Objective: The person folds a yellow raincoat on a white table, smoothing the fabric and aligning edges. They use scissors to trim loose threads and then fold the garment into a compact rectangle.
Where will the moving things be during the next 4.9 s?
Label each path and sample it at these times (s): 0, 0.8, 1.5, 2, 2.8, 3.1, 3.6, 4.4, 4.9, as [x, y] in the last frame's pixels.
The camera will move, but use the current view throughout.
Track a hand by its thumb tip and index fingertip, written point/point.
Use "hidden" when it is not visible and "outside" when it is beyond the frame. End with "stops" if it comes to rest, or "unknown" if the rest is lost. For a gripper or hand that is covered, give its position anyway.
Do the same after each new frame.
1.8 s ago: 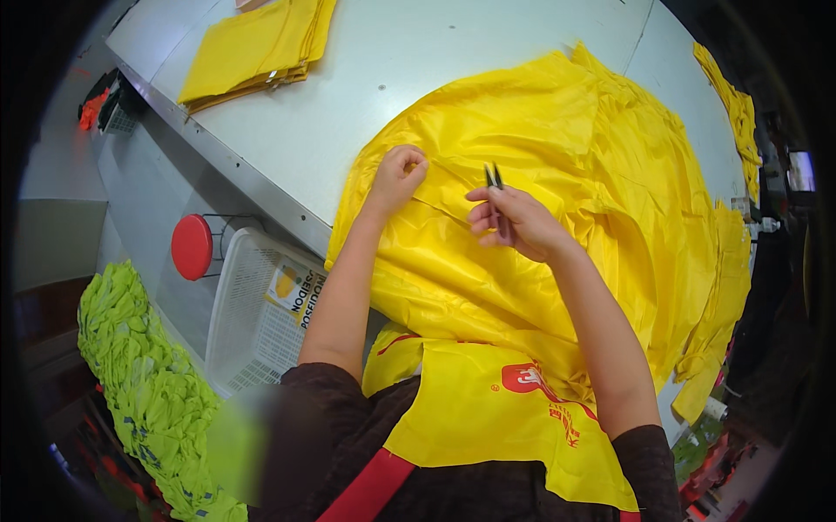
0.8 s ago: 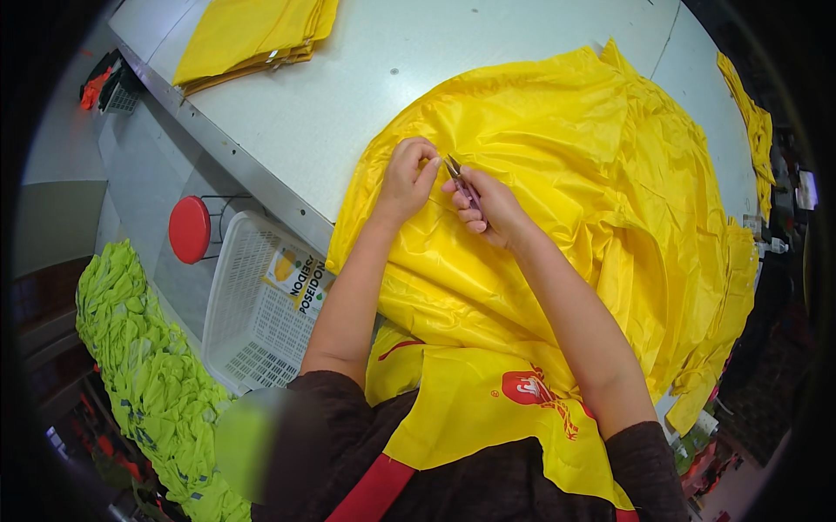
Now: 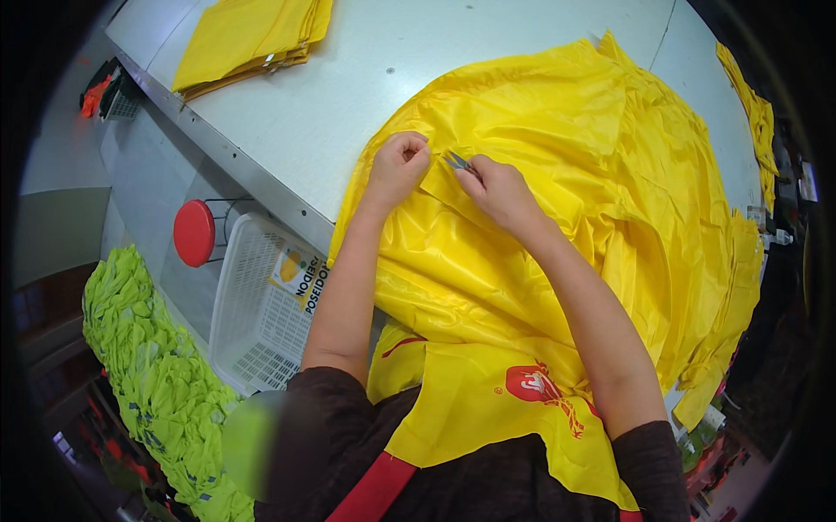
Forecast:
yellow raincoat: [546, 215] [550, 216] [553, 241] [594, 346] [590, 292] [586, 295] [612, 346] [606, 298] [645, 341]
thread snips: [461, 164] [439, 158] [488, 299] [534, 303] hidden hidden hidden [632, 377] [660, 380]
left hand: [426, 151]/[425, 151] [419, 147]/[422, 147] [350, 265]/[342, 270] [420, 337]/[424, 321] [355, 272]/[344, 250] [365, 287]/[356, 279] [445, 337]/[442, 326] [399, 263]/[393, 242] [579, 378]/[583, 365]
right hand: [461, 172]/[475, 182] [444, 169]/[460, 171] [475, 312]/[472, 283] [538, 302]/[544, 299] [646, 243]/[643, 257] [642, 246]/[640, 259] [543, 331]/[541, 306] [629, 370]/[631, 373] [649, 385]/[639, 373]

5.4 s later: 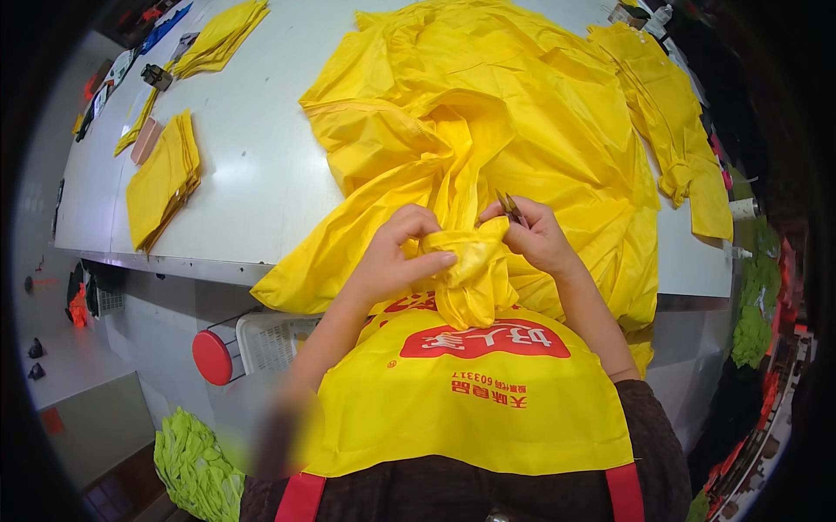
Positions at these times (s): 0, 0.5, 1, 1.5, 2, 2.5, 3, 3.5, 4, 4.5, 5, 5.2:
yellow raincoat: [470, 163] [481, 167] [469, 168] [467, 166] [472, 157] [468, 154] [470, 154] [470, 145] [492, 135] [512, 160] [497, 170] [516, 168]
thread snips: [512, 210] [544, 199] [535, 212] [510, 184] [502, 173] [493, 161] [492, 189] [507, 230] [433, 183] [465, 264] [646, 288] [654, 284]
left hand: [441, 253]/[435, 237] [455, 260]/[462, 232] [456, 267]/[459, 231] [456, 255]/[462, 231] [437, 213]/[437, 207] [413, 205]/[427, 198] [428, 214]/[443, 220] [440, 270]/[436, 251] [388, 194]/[380, 197] [321, 195]/[320, 195] [409, 169]/[391, 138] [496, 227]/[494, 207]
right hand: [495, 226]/[486, 221] [518, 207]/[518, 215] [494, 216]/[498, 201] [486, 200]/[487, 203] [465, 213]/[488, 207] [470, 187]/[478, 183] [474, 204]/[480, 208] [493, 254]/[492, 248] [441, 192]/[452, 182] [455, 274]/[459, 250] [637, 281]/[643, 285] [647, 284]/[652, 290]

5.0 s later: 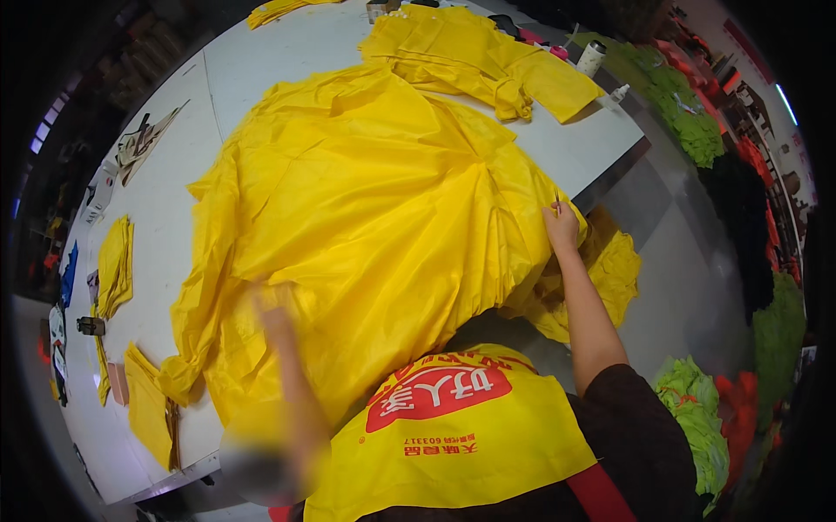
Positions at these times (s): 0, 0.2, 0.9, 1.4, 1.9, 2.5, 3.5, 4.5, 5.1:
yellow raincoat: [366, 228] [371, 218] [353, 257] [338, 254] [347, 247] [343, 224] [329, 214] [344, 212] [349, 215]
thread snips: [558, 206] [564, 196] [480, 180] [411, 172] hidden hidden [425, 152] hidden [481, 96]
left hand: [289, 292]/[262, 280] [390, 276]/[376, 264] [220, 396]/[219, 407] [372, 240]/[357, 224] [349, 220]/[321, 213] [347, 166]/[344, 177] [365, 210]/[365, 204] [357, 202]/[355, 200] [409, 228]/[399, 215]
right hand: [545, 209]/[554, 206] [557, 201]/[567, 201] [582, 249]/[585, 255] [422, 166]/[418, 163] [393, 160]/[384, 153] [419, 136]/[411, 130] [430, 147]/[420, 143] [414, 115]/[411, 113] [463, 98]/[471, 100]

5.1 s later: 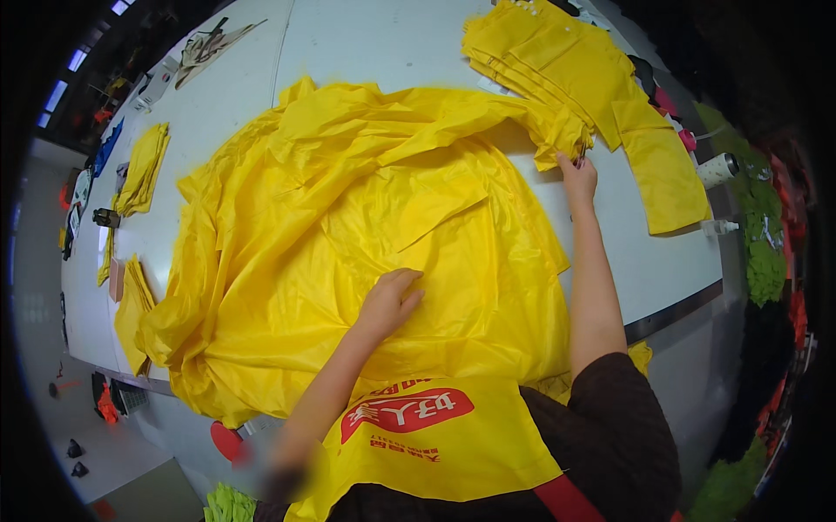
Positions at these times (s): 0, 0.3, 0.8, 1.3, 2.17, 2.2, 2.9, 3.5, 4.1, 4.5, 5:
yellow raincoat: [366, 248] [328, 277] [284, 322] [281, 337] [272, 339] [273, 339] [272, 348] [274, 351] [280, 346] stops
thread snips: [579, 159] [545, 206] [421, 354] [370, 373] [365, 391] [364, 392] [365, 420] [374, 402] [354, 394] [356, 392] [348, 394]
left hand: [420, 295]/[418, 273] [408, 286]/[389, 245] [307, 345]/[309, 315] [329, 384]/[320, 346] [315, 382]/[330, 391] [316, 383]/[330, 392] [330, 395]/[331, 405] [332, 411]/[340, 397] [327, 400]/[340, 389] [326, 398]/[341, 388] [330, 395]/[346, 386]
right hand: [557, 153]/[565, 158] [498, 253]/[509, 240] [394, 368]/[393, 345] [356, 381]/[358, 382] [348, 396]/[337, 380] [346, 396]/[335, 383] [349, 421]/[344, 416] [377, 422]/[357, 398] [371, 404]/[346, 377] [372, 403]/[349, 376] [365, 404]/[340, 379]

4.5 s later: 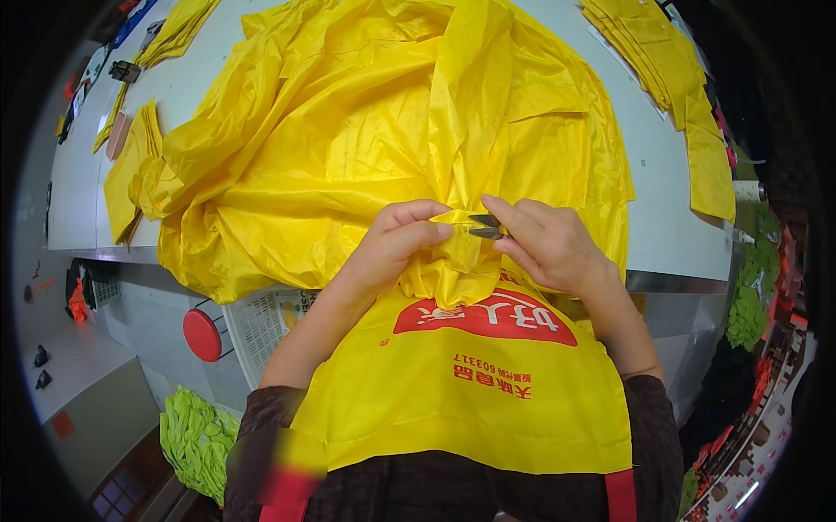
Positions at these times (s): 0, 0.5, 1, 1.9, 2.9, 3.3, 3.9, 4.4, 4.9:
yellow raincoat: [398, 150] [397, 149] [394, 150] [399, 147] [407, 146] [407, 159] [429, 166] [395, 145] [459, 148]
thread snips: [489, 227] [478, 227] [526, 219] [502, 240] hidden hidden hidden [669, 141] [649, 202]
left hand: [445, 228]/[464, 221] [448, 227]/[467, 222] [446, 225]/[466, 216] [425, 296]/[449, 234] [384, 203]/[383, 198] [116, 168]/[120, 156] [417, 217]/[414, 204] [255, 168]/[253, 177] [489, 194]/[491, 157]
right hand: [500, 246]/[491, 203] [491, 246]/[481, 203] [497, 239]/[501, 204] [480, 239]/[488, 226] [521, 210]/[519, 206] [536, 261]/[538, 252] [620, 278]/[623, 286] [637, 133]/[629, 138] [642, 202]/[640, 203]

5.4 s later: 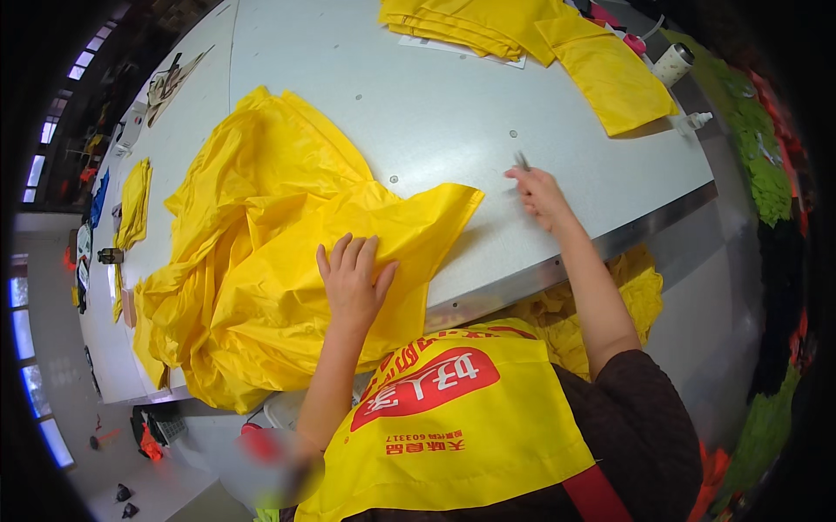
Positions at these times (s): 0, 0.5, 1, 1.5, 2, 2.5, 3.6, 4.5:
yellow raincoat: [287, 248] [268, 256] [271, 317] [248, 353] outside outside [280, 228] [254, 260]
thread snips: [522, 164] [531, 150] [572, 156] [604, 162] stops
left hand: [392, 265]/[374, 240] [368, 319]/[360, 325] [335, 403]/[317, 397] [304, 375]/[302, 367] outside outside [281, 319]/[250, 313] [301, 347]/[268, 337]
right hand: [514, 171]/[513, 178] [518, 163]/[523, 170] [581, 156]/[591, 136] [359, 237]/[345, 223] [271, 468]/[274, 461] outside [401, 170]/[416, 134] [439, 264]/[438, 270]

